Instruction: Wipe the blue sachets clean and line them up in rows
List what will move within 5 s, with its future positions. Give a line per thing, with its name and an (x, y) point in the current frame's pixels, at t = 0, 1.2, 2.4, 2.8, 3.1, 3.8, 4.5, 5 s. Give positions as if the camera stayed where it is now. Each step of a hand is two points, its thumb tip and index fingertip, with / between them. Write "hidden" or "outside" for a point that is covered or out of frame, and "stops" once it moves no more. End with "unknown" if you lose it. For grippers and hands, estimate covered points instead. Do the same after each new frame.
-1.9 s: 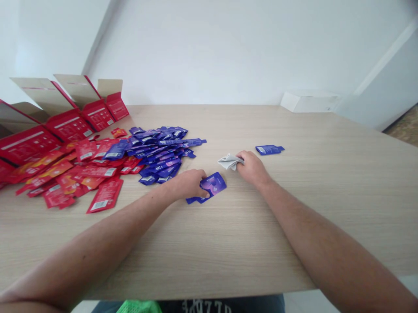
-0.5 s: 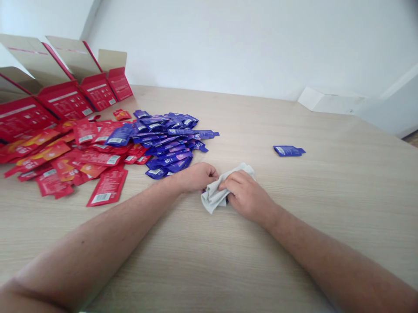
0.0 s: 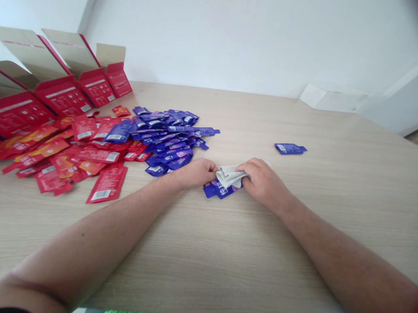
folded white cloth: (231, 177) (230, 180) (222, 190) (220, 194) (219, 195) (218, 194) (227, 174) (223, 177)
blue sachet: (220, 189) (221, 176) (224, 171) (223, 174) (221, 175) (221, 173) (218, 193) (221, 185)
right hand: (246, 176)/(237, 173) (236, 185)/(225, 183) (232, 190)/(221, 189) (232, 193)/(218, 194) (230, 195)/(216, 196) (230, 193)/(216, 193) (240, 176)/(228, 171) (236, 182)/(224, 176)

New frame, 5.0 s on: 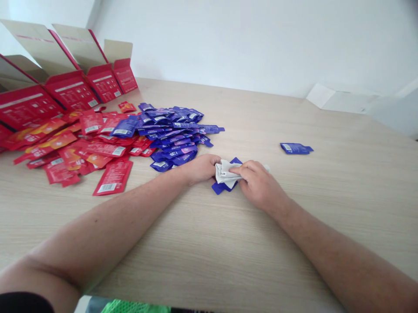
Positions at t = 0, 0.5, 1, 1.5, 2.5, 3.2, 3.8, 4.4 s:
folded white cloth: (227, 174) (227, 183) (233, 179) (225, 184) (258, 150) (240, 168) (233, 178) (232, 177)
blue sachet: (225, 182) (227, 168) (225, 170) (229, 167) (234, 182) (225, 180) (225, 170) (225, 178)
left hand: (225, 177)/(227, 176) (225, 172)/(223, 171) (223, 177)/(224, 175) (224, 177)/(223, 176) (232, 196)/(228, 176) (219, 178)/(217, 181) (220, 175)/(220, 179) (220, 181)/(222, 184)
right hand: (241, 180)/(228, 174) (237, 186)/(226, 185) (244, 183)/(233, 182) (237, 185)/(225, 183) (266, 153)/(262, 148) (254, 168)/(243, 161) (238, 183)/(226, 183) (237, 182)/(225, 180)

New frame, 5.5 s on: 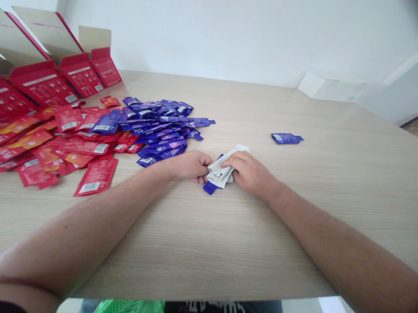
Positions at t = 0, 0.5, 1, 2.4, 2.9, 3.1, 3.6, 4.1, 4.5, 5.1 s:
folded white cloth: (223, 169) (223, 165) (219, 173) (223, 172) (214, 183) (223, 167) (217, 173) (220, 172) (217, 176) (213, 181)
blue sachet: (213, 181) (214, 184) (207, 189) (214, 164) (211, 164) (215, 163) (200, 185) (203, 188) (199, 187) (203, 183)
left hand: (211, 177)/(212, 179) (207, 178)/(212, 181) (209, 176)/(211, 179) (214, 166)/(211, 170) (216, 166)/(212, 171) (217, 169)/(216, 172) (216, 176)/(215, 178) (212, 177)/(215, 178) (213, 176)/(215, 178) (217, 174)/(217, 178)
right hand: (232, 171)/(221, 170) (233, 169)/(222, 168) (231, 172)/(222, 171) (229, 178)/(219, 177) (224, 183)/(214, 183) (230, 172)/(220, 171) (225, 175)/(218, 175) (230, 173)/(220, 172) (226, 177)/(216, 177) (221, 182)/(212, 182)

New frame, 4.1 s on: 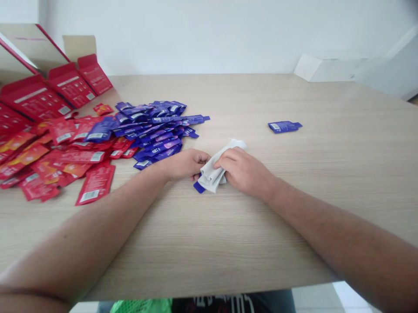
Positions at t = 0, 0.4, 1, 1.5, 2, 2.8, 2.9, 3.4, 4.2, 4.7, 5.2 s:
folded white cloth: (216, 168) (213, 172) (210, 178) (216, 169) (211, 174) (213, 171) (218, 167) (210, 178) (217, 168) (231, 146) (241, 132)
blue sachet: (201, 185) (197, 185) (200, 180) (202, 177) (201, 179) (197, 183) (204, 179) (204, 179) (205, 179) (213, 163) (219, 168)
left hand: (208, 173)/(212, 175) (210, 172)/(212, 175) (213, 170)/(214, 174) (213, 168)/(216, 171) (214, 169)/(216, 172) (213, 169)/(215, 171) (213, 169)/(216, 171) (213, 170)/(216, 171) (213, 169)/(215, 171) (207, 158)/(209, 158) (217, 179)/(215, 162)
right hand: (227, 167)/(216, 168) (223, 172)/(212, 174) (218, 178)/(209, 179) (222, 174)/(211, 175) (222, 175)/(212, 176) (222, 174)/(212, 175) (224, 172)/(213, 172) (220, 177)/(211, 178) (222, 173)/(213, 172) (242, 147)/(234, 143) (247, 137)/(244, 131)

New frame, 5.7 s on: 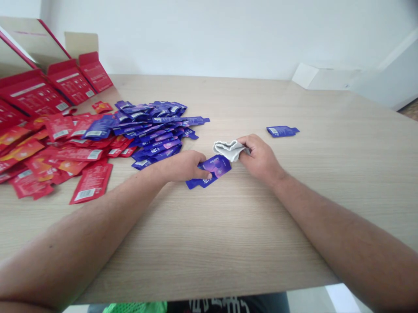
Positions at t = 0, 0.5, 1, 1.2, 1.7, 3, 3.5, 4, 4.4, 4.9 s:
folded white cloth: (229, 150) (225, 155) (219, 164) (206, 181) (223, 159) (222, 163) (219, 164) (259, 153) (219, 164) (236, 154)
blue sachet: (210, 170) (217, 170) (203, 174) (211, 161) (214, 173) (149, 128) (158, 122) stops
blue sachet: (282, 131) (282, 131) (282, 131) (282, 131) (282, 131) (282, 131) (282, 131) (288, 128) (261, 124) (208, 165)
left hand: (211, 177)/(205, 174) (207, 168)/(204, 173) (207, 168)/(208, 172) (207, 167)/(207, 172) (207, 173)/(207, 176) (137, 121)/(135, 124) (239, 123)/(237, 124) (281, 136)/(279, 130) (261, 127)/(257, 123) (206, 157)/(202, 162)
right hand: (241, 151)/(233, 146) (238, 154)/(229, 150) (224, 169)/(214, 168) (218, 176)/(208, 177) (229, 164)/(218, 162) (235, 159)/(226, 156) (229, 163)/(220, 161) (229, 158)/(221, 149) (229, 165)/(220, 162) (247, 152)/(239, 149)

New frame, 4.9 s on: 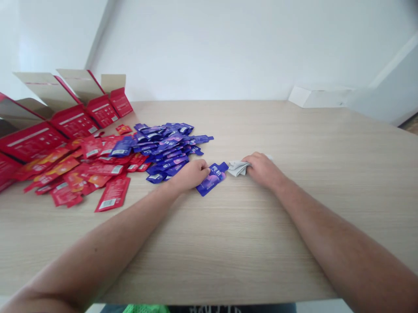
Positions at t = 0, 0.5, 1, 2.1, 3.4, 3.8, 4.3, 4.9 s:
folded white cloth: (238, 168) (242, 160) (214, 186) (217, 183) (212, 191) (218, 184) (213, 190) (219, 182)
blue sachet: (212, 178) (214, 191) hidden (205, 193) (203, 190) (205, 192) (203, 190) (207, 193)
left hand: (210, 171)/(207, 175) (210, 182)/(208, 185) stops
right hand: (248, 166)/(241, 164) (250, 161)/(242, 157) (221, 188)/(210, 190) (223, 187)/(211, 188) (222, 190)/(210, 193) (225, 188)/(212, 189) (224, 189)/(210, 191) (226, 186)/(212, 187)

